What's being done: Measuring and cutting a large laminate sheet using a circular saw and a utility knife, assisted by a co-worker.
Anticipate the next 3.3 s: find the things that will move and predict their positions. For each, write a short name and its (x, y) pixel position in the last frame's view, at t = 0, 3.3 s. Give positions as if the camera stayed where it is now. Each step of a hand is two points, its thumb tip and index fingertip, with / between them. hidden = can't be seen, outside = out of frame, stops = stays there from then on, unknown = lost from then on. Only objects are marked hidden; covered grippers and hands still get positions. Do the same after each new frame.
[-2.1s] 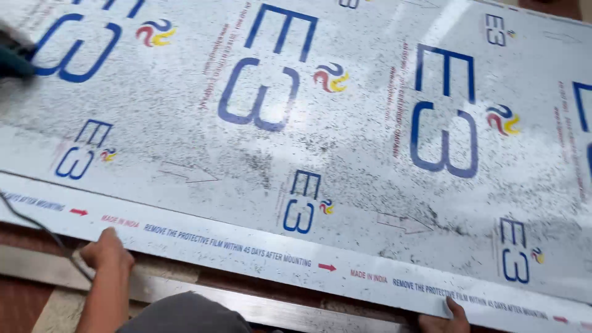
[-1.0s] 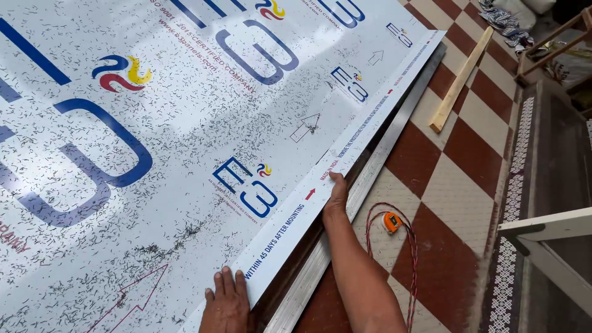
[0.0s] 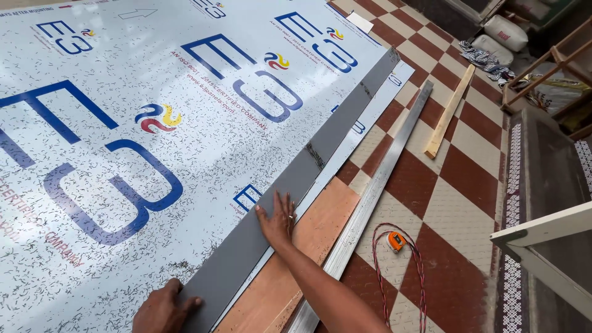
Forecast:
long narrow laminate strip with grey back: (301, 173) (291, 219)
left hand: (201, 300)/(182, 297) outside
right hand: (256, 207)/(279, 190) (271, 254)/(284, 244)

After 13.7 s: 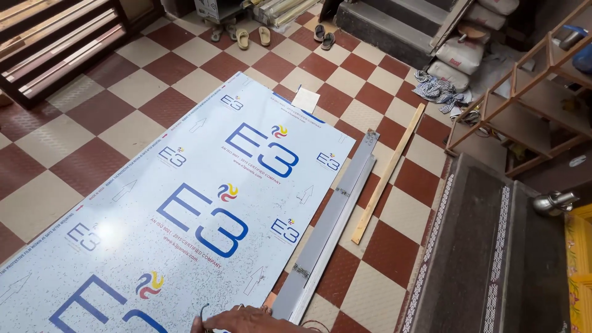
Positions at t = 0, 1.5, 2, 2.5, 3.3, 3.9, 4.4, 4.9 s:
orange tape measure: (205, 324) (391, 40) (361, 73) (351, 101) (339, 135) (349, 136) stops
left hand: (254, 306)/(248, 300) (394, 34)/(388, 41) (357, 67)/(355, 76) (344, 97)/(347, 100) (338, 136)/(337, 139) (368, 155)/(369, 155) (364, 150)/(367, 151) (360, 146)/(367, 151)
right hand: outside/(208, 324) (400, 49)/(393, 51) (338, 38)/(335, 41) (323, 76)/(320, 79) (344, 128)/(339, 135) (350, 127)/(353, 133) (340, 138)/(337, 142) (343, 136)/(344, 141)

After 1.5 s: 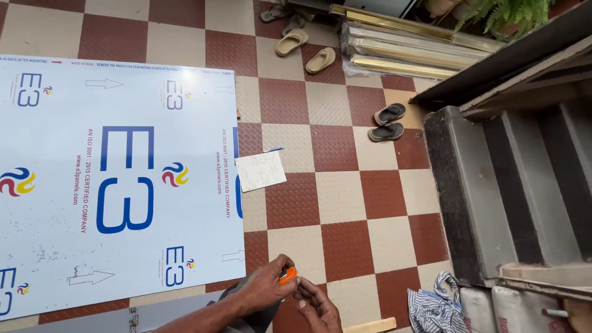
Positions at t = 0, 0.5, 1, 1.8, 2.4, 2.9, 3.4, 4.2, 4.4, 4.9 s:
orange tape measure: (288, 275) (234, 248) (232, 250) (229, 252) (246, 262) (243, 257) (244, 259) stops
left hand: (299, 276)/(292, 268) (238, 234)/(234, 238) (258, 227)/(264, 233) (230, 250)/(227, 251) (241, 306)/(243, 307) (242, 297)/(243, 302) (242, 288)/(243, 302) (252, 274)/(246, 303) stops
right hand: (302, 300)/(303, 281) (316, 156)/(313, 155) (275, 175)/(272, 173) (234, 254)/(229, 251) (253, 258)/(247, 268) (245, 251)/(238, 250) (245, 254)/(238, 259) (251, 261)/(242, 267) stops

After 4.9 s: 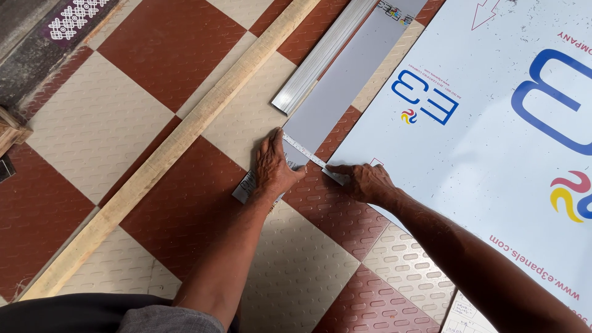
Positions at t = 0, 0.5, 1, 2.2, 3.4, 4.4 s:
orange tape measure: (339, 177) (364, 146) (403, 222) (398, 220) (392, 214) (393, 213)
left hand: (303, 170)/(277, 130) (306, 171)/(269, 134) (305, 170)/(276, 138) (299, 161)/(267, 138) (370, 230)/(373, 206) (383, 236)/(383, 202)
right hand: (335, 183)/(332, 168) (365, 154)/(350, 127) (404, 228)/(385, 205) (406, 225)/(387, 205) (400, 223)/(385, 201) (400, 223)/(395, 204)

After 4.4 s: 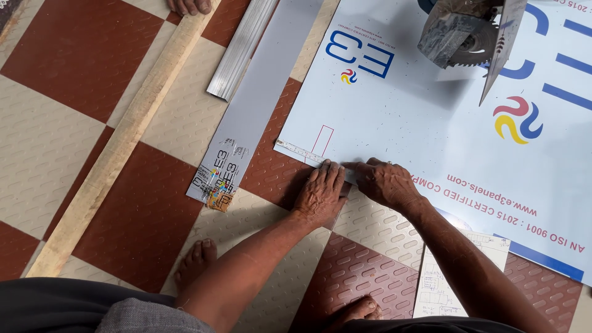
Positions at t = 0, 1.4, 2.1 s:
orange tape measure: (352, 174) (365, 174) (368, 178)
left hand: (347, 200)/(340, 166) (354, 215)/(352, 170) (355, 215)/(347, 173)
right hand: (360, 182)/(352, 165) (534, 321)/(535, 322) unknown

